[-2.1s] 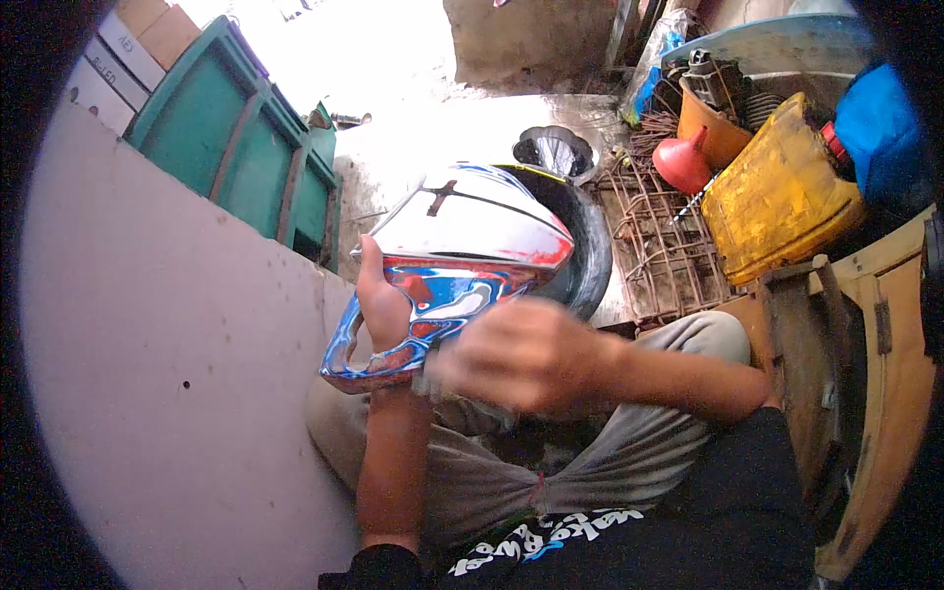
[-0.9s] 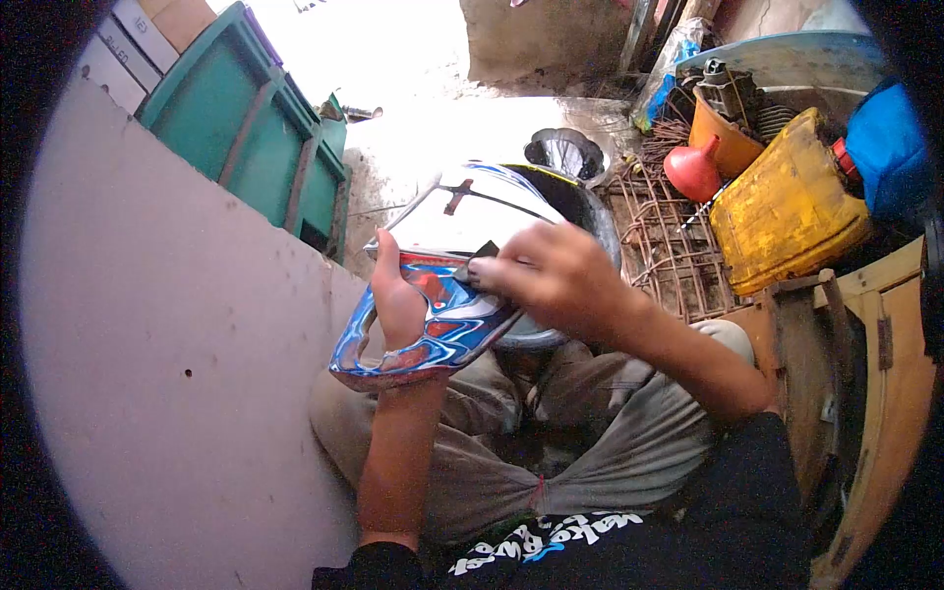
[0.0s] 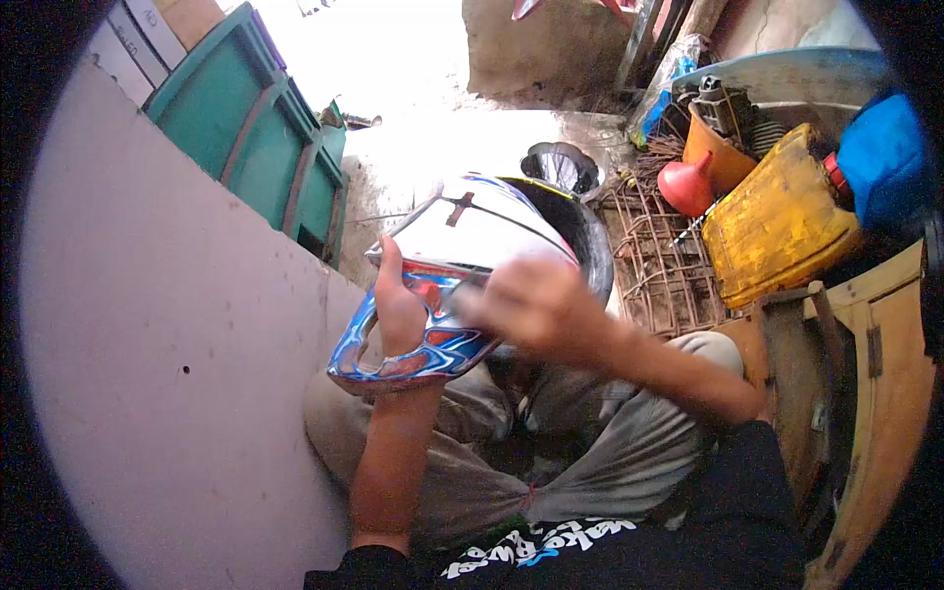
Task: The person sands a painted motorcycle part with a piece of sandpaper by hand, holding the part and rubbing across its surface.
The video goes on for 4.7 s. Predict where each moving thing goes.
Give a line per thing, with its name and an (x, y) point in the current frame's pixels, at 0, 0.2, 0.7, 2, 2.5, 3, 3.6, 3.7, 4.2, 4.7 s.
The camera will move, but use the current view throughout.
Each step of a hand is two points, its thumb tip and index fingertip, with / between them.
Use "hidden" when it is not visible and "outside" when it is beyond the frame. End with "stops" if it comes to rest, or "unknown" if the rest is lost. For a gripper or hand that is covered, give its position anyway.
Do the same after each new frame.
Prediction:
small dark piece of sandpaper: (463, 298) (489, 248) (464, 282) (495, 223) (479, 274) (485, 249) (453, 289) (481, 245) (434, 324) (493, 238)
right hand: (491, 322)/(469, 305) (503, 290)/(480, 272) (499, 298)/(482, 275) (518, 253)/(502, 231) (500, 295)/(471, 268) (506, 272)/(481, 247) (495, 300)/(468, 275) (508, 269)/(484, 242) (484, 333)/(455, 307) (510, 280)/(492, 255)

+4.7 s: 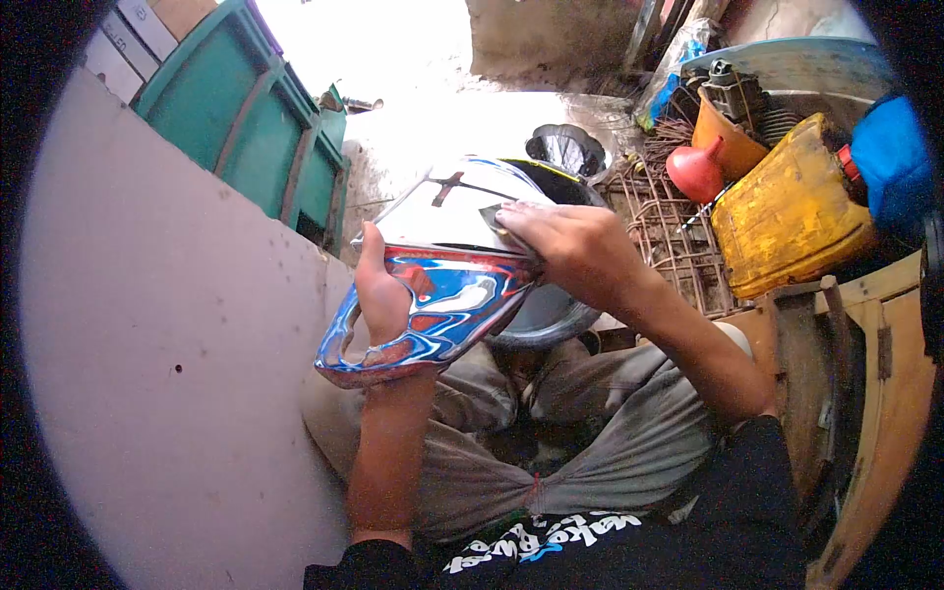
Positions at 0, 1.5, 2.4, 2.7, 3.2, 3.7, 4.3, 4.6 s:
small dark piece of sandpaper: (496, 223) (428, 378) (458, 285) (459, 292) (467, 291) (443, 323) (447, 329) (428, 385)
left hand: (360, 212)/(411, 214) (344, 225)/(406, 204) (354, 224)/(414, 209) (349, 233)/(402, 220) (343, 235)/(390, 226) (339, 226)/(392, 211) (352, 217)/(410, 197) (355, 214)/(414, 197)
right hand: (514, 267)/(494, 240) (483, 372)/(454, 351) (491, 316)/(464, 291) (488, 327)/(470, 309) (497, 305)/(484, 284) (489, 331)/(479, 310) (487, 342)/(470, 328) (479, 362)/(459, 349)

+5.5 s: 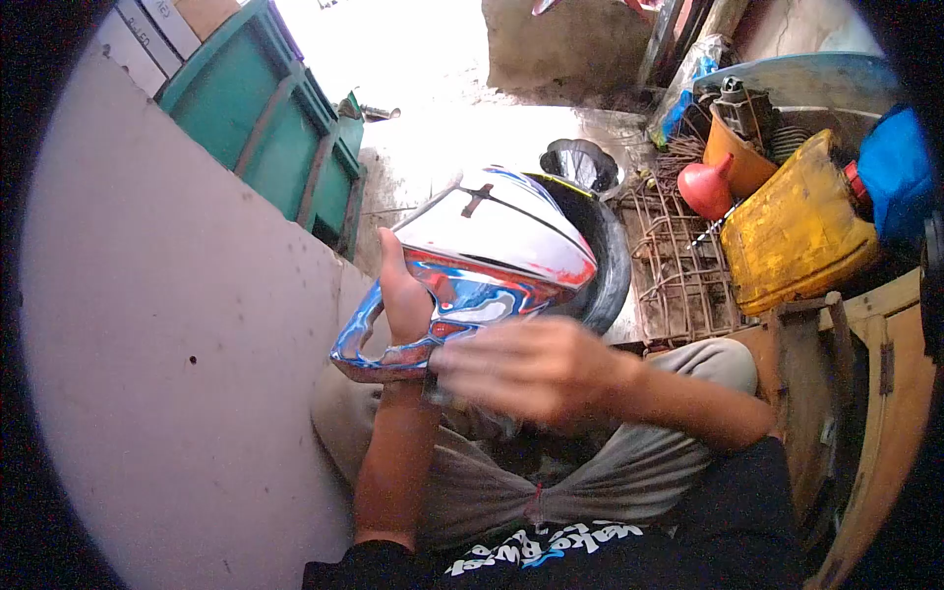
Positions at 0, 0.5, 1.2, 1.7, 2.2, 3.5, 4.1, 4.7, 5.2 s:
white, blue and red motorcycle fairing: (484, 248) (486, 251) (484, 244) (486, 248) (482, 250) (488, 243) (498, 243) (566, 267) (532, 278)
small dark piece of sandpaper: (434, 381) (431, 376) (468, 284) (454, 317) (444, 335) (467, 286) (572, 195) (579, 183) (574, 193)
left hand: (375, 225)/(432, 212) (382, 221)/(445, 212) (385, 220)/(451, 203) (380, 222)/(445, 212) (377, 225)/(439, 209) (382, 225)/(439, 214) (406, 246)/(453, 219) (559, 369)/(577, 295) (507, 257)/(532, 250)
right hand: (490, 371)/(468, 356) (486, 372)/(462, 352) (494, 341)/(479, 322) (503, 338)/(481, 317) (501, 338)/(477, 321) (519, 281)/(502, 262) (563, 192)/(556, 191) (570, 181)/(558, 180) (564, 188)/(556, 190)

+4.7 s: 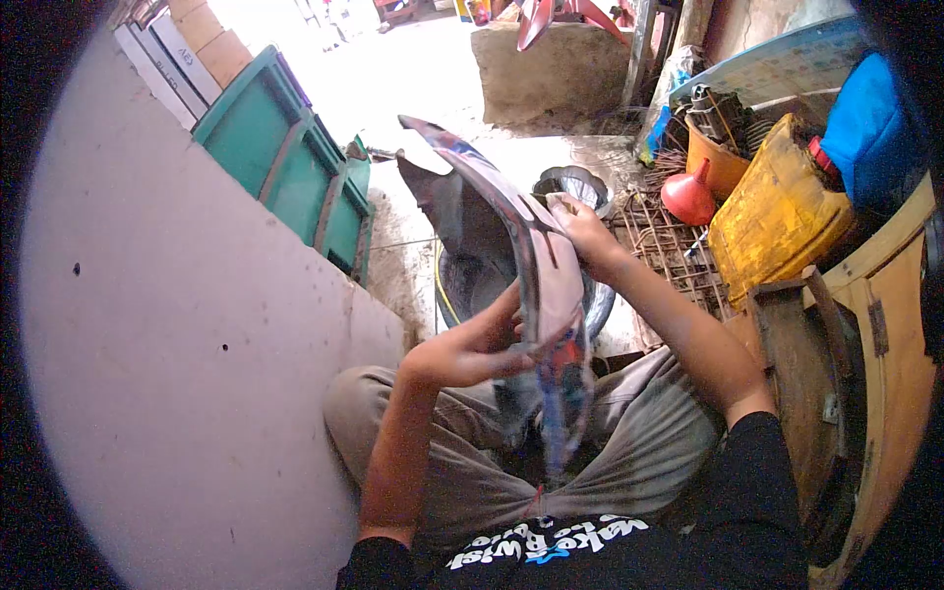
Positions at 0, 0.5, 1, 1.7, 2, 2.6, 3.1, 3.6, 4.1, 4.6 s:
white, blue and red motorcycle fairing: (543, 273) (515, 286) (481, 278) (456, 263) (461, 265) (484, 275) (489, 276) (476, 273) (483, 278) (466, 269)
small dark piece of sandpaper: (556, 202) (552, 211) (542, 205) (525, 197) (517, 193) (490, 217) (468, 228) (458, 264) (456, 265) (476, 251)
left hand: (528, 348)/(546, 291) (482, 261)/(507, 257) (456, 252)/(475, 245) (420, 241)/(452, 231) (413, 239)/(453, 229) (425, 252)/(474, 252) (446, 255)/(474, 255) (434, 247)/(477, 250) (425, 250)/(470, 246) (392, 249)/(449, 230)
right hand: (547, 200)/(538, 201) (542, 207)/(537, 210) (542, 269)/(545, 264) (523, 272)/(526, 265) (519, 193)/(521, 192) (506, 243)/(485, 223) (505, 245)/(482, 225) (499, 256)/(474, 236) (488, 269)/(464, 250) (488, 280)/(472, 262)

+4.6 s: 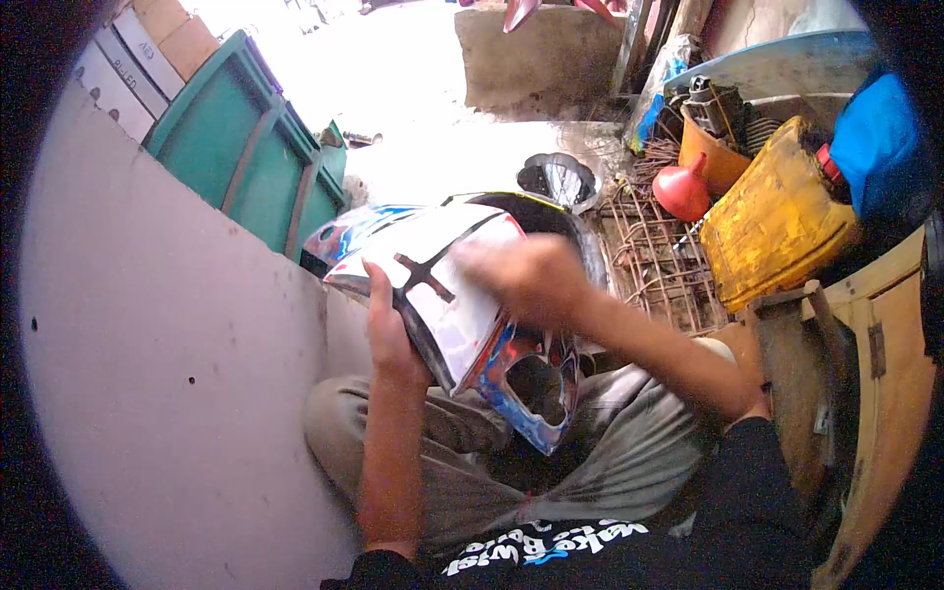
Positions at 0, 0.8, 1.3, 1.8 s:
white, blue and red motorcycle fairing: (447, 280) (433, 287) (425, 283) (453, 281)
small dark piece of sandpaper: (459, 261) (461, 294) (437, 334) (495, 203)
left hand: (364, 260)/(427, 235) (352, 262)/(395, 239) (352, 259)/(400, 237) (345, 263)/(405, 224)
right hand: (472, 295)/(454, 274) (486, 310)/(479, 299) (473, 323)/(461, 310) (504, 238)/(485, 217)

